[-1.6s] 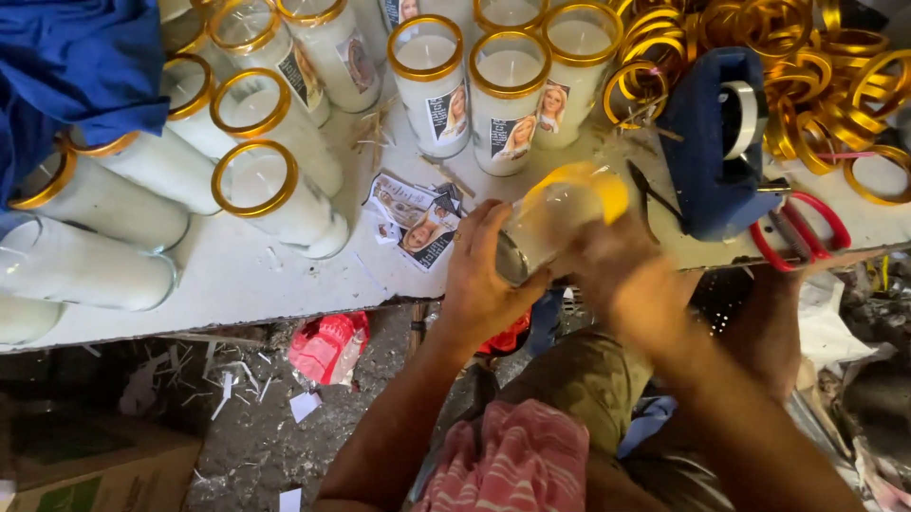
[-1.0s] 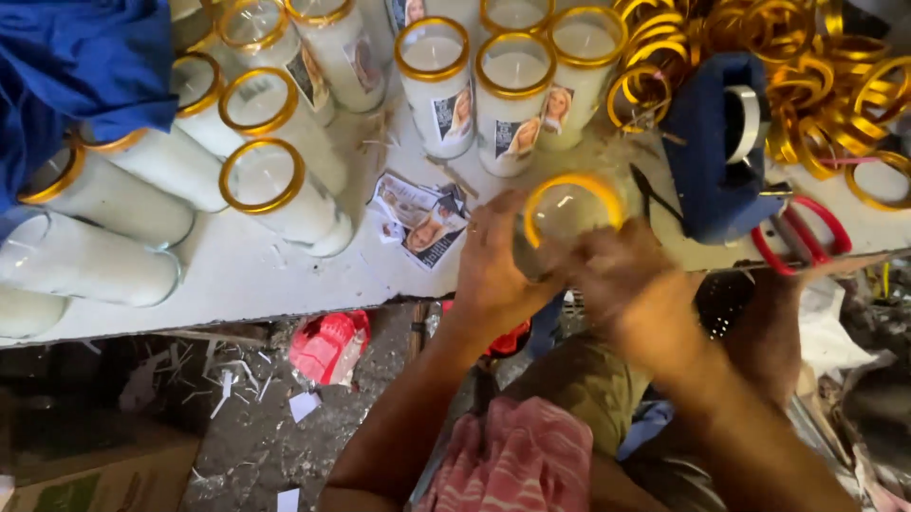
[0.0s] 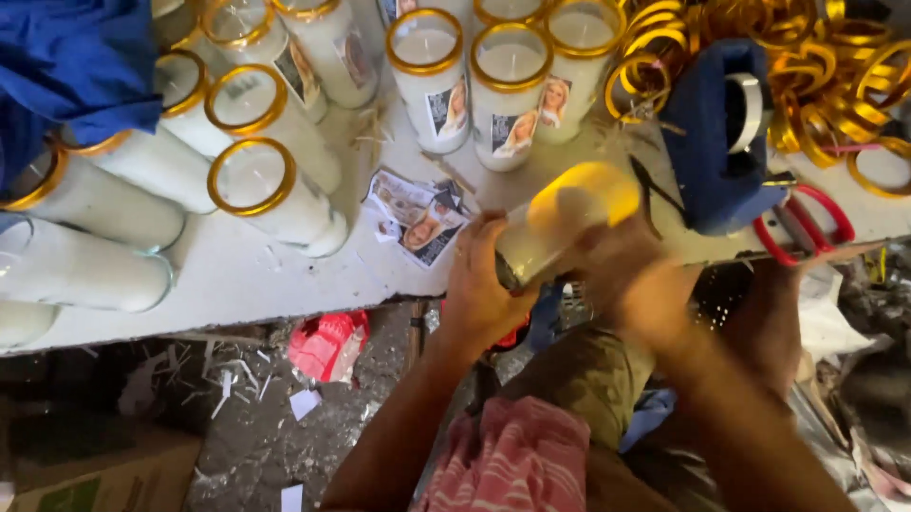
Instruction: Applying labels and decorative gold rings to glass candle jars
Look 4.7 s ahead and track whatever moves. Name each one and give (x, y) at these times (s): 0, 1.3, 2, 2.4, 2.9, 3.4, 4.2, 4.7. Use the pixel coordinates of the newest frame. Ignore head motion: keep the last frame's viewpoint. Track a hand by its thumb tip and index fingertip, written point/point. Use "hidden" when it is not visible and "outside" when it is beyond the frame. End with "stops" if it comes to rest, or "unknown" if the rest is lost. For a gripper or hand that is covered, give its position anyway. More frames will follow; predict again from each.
white glass candle jar: (548, 235) (558, 223) (529, 277) (523, 290) (517, 307) (520, 288) (585, 210) (588, 202)
gold ring: (587, 199) (552, 242) (612, 212) (642, 192) (566, 266) (629, 205) (631, 170) (603, 184)
left hand: (539, 273)/(507, 220) (546, 284)/(512, 210) (533, 327)/(499, 285) (482, 313)/(521, 304) (478, 300)/(536, 294) (477, 298)/(538, 303) (611, 265)/(565, 155) (605, 236)/(591, 158)
right hand: (677, 192)/(648, 175) (563, 299)/(538, 289) (646, 262)/(632, 252) (635, 231)/(614, 218) (588, 311)/(544, 285) (629, 280)/(605, 266) (652, 221)/(642, 196) (624, 229)/(610, 208)

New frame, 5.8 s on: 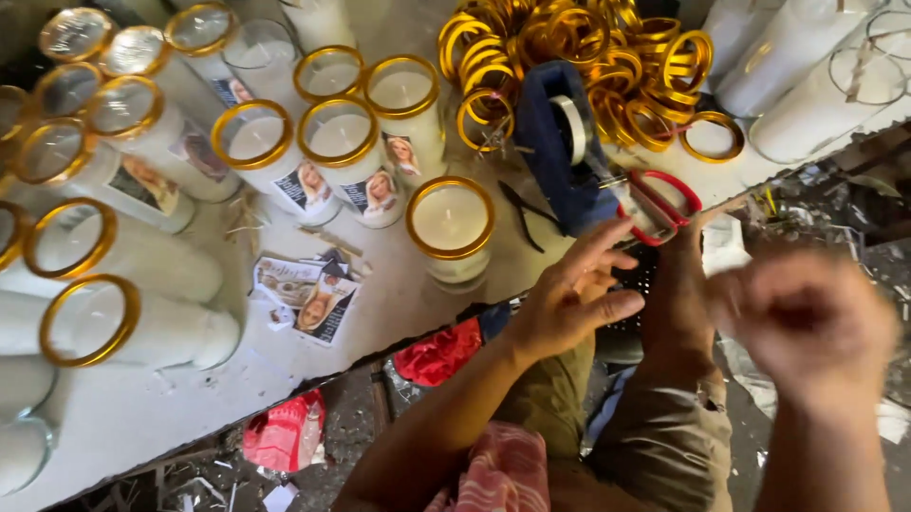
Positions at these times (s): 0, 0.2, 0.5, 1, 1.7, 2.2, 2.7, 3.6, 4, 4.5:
gold ring: (450, 218) (450, 218) (450, 218) (450, 218) (450, 218) (450, 218) (460, 219) (437, 231) (444, 240) (459, 237)
left hand: (644, 310)/(631, 220) (635, 287)/(649, 262) (630, 309)/(630, 259) (586, 280)/(582, 237) (371, 261)/(378, 247) (433, 238)/(388, 182) (483, 258)/(440, 181) (469, 285)/(396, 197) (460, 298)/(431, 192) (482, 301)/(419, 196)
right hand: (699, 286)/(744, 278) (720, 353)/(727, 324) (598, 204)/(603, 179) (605, 248)/(598, 204) (582, 297)/(576, 257) (570, 300)/(569, 256) (562, 205)/(559, 210) (513, 312)/(507, 318) (496, 255)/(505, 209) (493, 264)/(489, 196)

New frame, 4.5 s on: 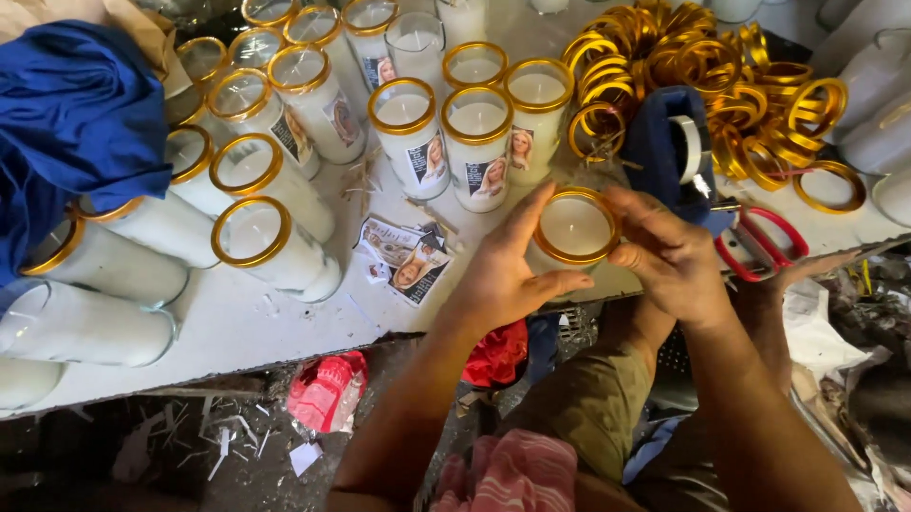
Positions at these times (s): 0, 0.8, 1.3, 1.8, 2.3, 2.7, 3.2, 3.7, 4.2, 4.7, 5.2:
white glass candle jar: (571, 238) (561, 243) (561, 243) (561, 243) (561, 243) (561, 243) (561, 243) (561, 243) (565, 241) (561, 245) (556, 265)
gold ring: (575, 226) (566, 225) (566, 225) (566, 225) (566, 225) (566, 225) (566, 225) (566, 225) (570, 227) (564, 236) (562, 250)
left hand: (591, 286)/(555, 179) (570, 291)/(526, 195) (737, 320)/(742, 242) (710, 320)/(716, 274) (699, 337)/(702, 280) (597, 301)/(603, 295) (509, 221)/(516, 216) (577, 280)/(522, 199) (597, 272)/(539, 191) (584, 285)/(537, 195) (562, 307)/(561, 186)
right hand: (599, 258)/(611, 195) (735, 192)/(733, 180) (841, 336)/(889, 332) (705, 224)/(719, 203) (728, 248)/(723, 221) (669, 313)/(656, 281) (652, 331)/(660, 299) (627, 350)/(632, 323) (626, 231)/(620, 208) (613, 307)/(621, 276) (604, 281)/(592, 205)

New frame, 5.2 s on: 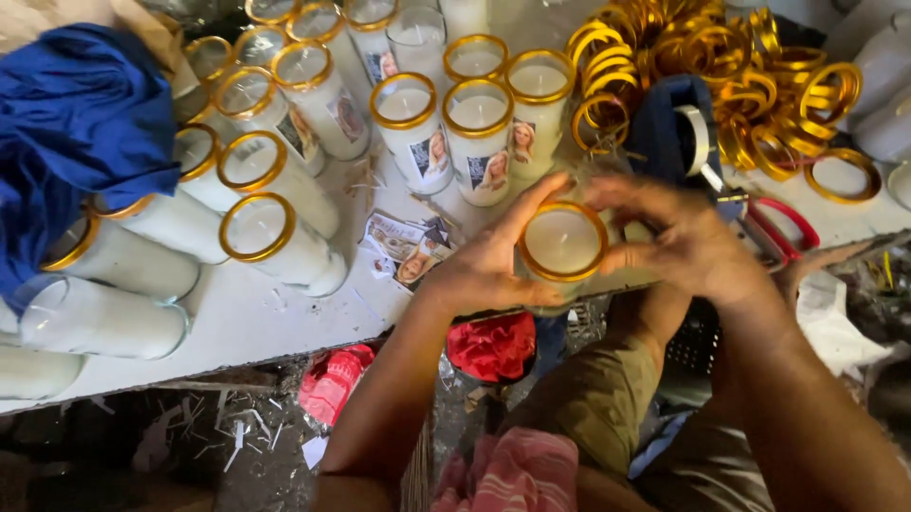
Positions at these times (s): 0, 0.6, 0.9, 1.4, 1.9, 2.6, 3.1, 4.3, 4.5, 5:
white glass candle jar: (558, 256) (577, 215) (571, 198) (571, 198) (571, 198) (571, 198) (571, 198) (680, 377) (652, 367) (645, 361)
gold ring: (562, 240) (583, 195) (580, 173) (580, 173) (580, 173) (580, 173) (580, 173) (729, 385) (716, 375) (689, 354)
pale printed paper label: (393, 235) (393, 235) (393, 235) (400, 225) (546, 290) (611, 302) (631, 297) (831, 400) (729, 381) (641, 373)
left hand: (563, 297)/(561, 176) (558, 281)/(522, 216) (397, 237)/(363, 202) (390, 223)/(361, 172) (551, 285)/(529, 216) (605, 296)/(588, 319) (611, 315)/(607, 305) (640, 394)/(673, 345) (620, 388)/(638, 339) (626, 370)/(637, 329)
right hand: (606, 271)/(593, 195) (571, 264)/(588, 202) (594, 245)/(612, 201) (625, 285)/(636, 247) (553, 294)/(558, 289) (616, 276)/(621, 269) (660, 273)/(666, 265) (866, 420)/(882, 465) (762, 391)/(780, 391) (657, 375)/(677, 373)

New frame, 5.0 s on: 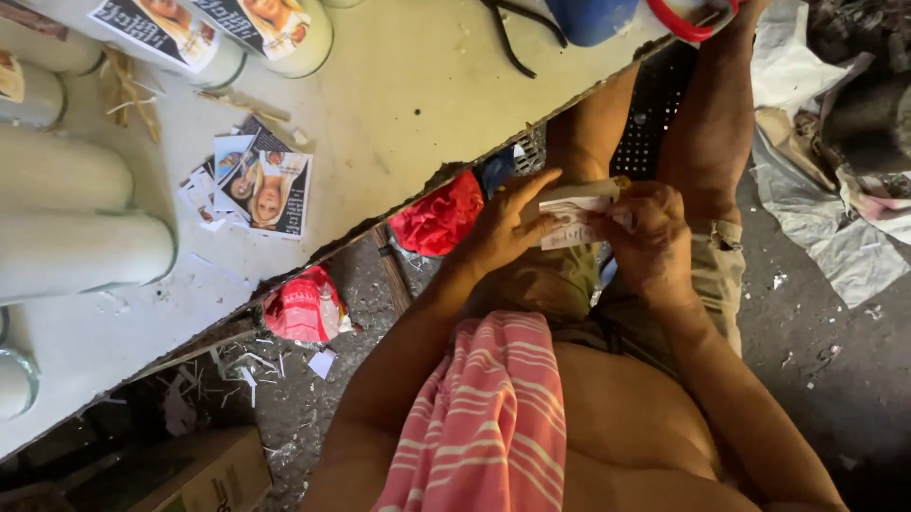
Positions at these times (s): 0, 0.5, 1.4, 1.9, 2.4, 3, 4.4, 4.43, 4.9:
gold ring: (621, 186) (622, 195) (624, 210) (622, 205) (626, 196) (629, 191) (632, 191) stops
pale printed paper label: (574, 222) (571, 219) (573, 223) (572, 220) (578, 212) (581, 219) (581, 213) (581, 211) (583, 200)
left hand: (557, 223)/(559, 171) (560, 243)/(569, 202) (563, 245)/(565, 203) (561, 243)/(562, 199) (564, 237)/(566, 193) (570, 241)/(580, 204) (567, 240)/(575, 198) (567, 239)/(575, 197) (569, 227)/(572, 180)
right hand: (592, 218)/(613, 209) (591, 219)/(599, 194) outside outside outside/(659, 14) (637, 203)/(657, 190) (607, 228)/(633, 234) (608, 227)/(634, 233) (606, 230)/(653, 181)

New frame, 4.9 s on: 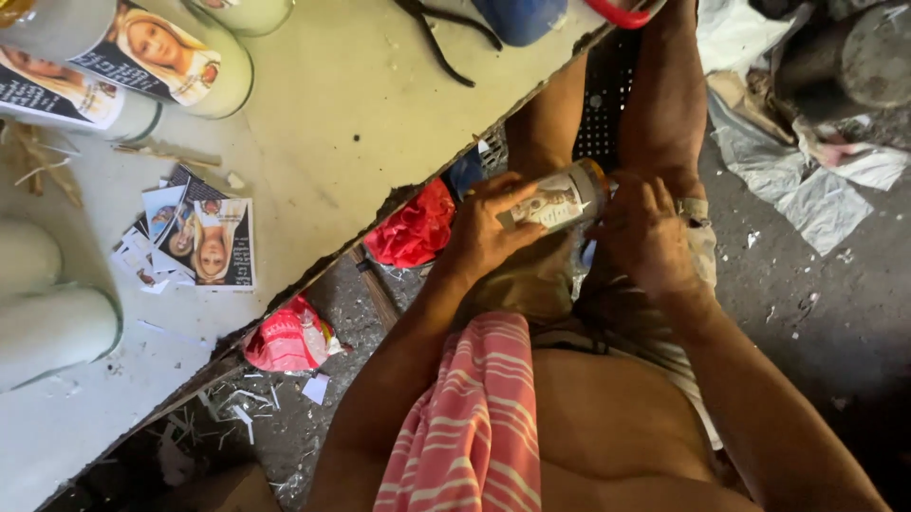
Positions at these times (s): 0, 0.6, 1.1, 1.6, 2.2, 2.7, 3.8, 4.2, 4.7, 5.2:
white glass candle jar: (555, 201) (547, 208) (541, 208) (544, 211) (534, 211) (551, 209) (552, 233) (524, 255) (245, 156) (209, 75)
gold ring: (596, 182) (588, 190) (582, 189) (583, 193) (589, 192) (594, 192) (600, 206) (542, 240) (223, 120) (175, 21)
pale printed paper label: (549, 202) (541, 212) (533, 213) (538, 216) (531, 222) (543, 215) (546, 244) (501, 301) (283, 210) (239, 139)
left hand: (540, 231)/(536, 183) (534, 235)/(525, 190) (528, 237)/(518, 193) (533, 239)/(522, 195) (549, 230)/(537, 196) (528, 197)/(529, 195) (526, 207)/(524, 189) (528, 348)/(474, 229) (325, 224)/(167, 125) (279, 169)/(144, 151)
right hand: (578, 229)/(618, 174) outside/(625, 38) (610, 15)/outside outside (544, 200)/(549, 160) (538, 266)/(552, 250) (584, 238)/(569, 248) (567, 289)/(576, 189) (330, 235)/(283, 91) (305, 131)/(295, 47)

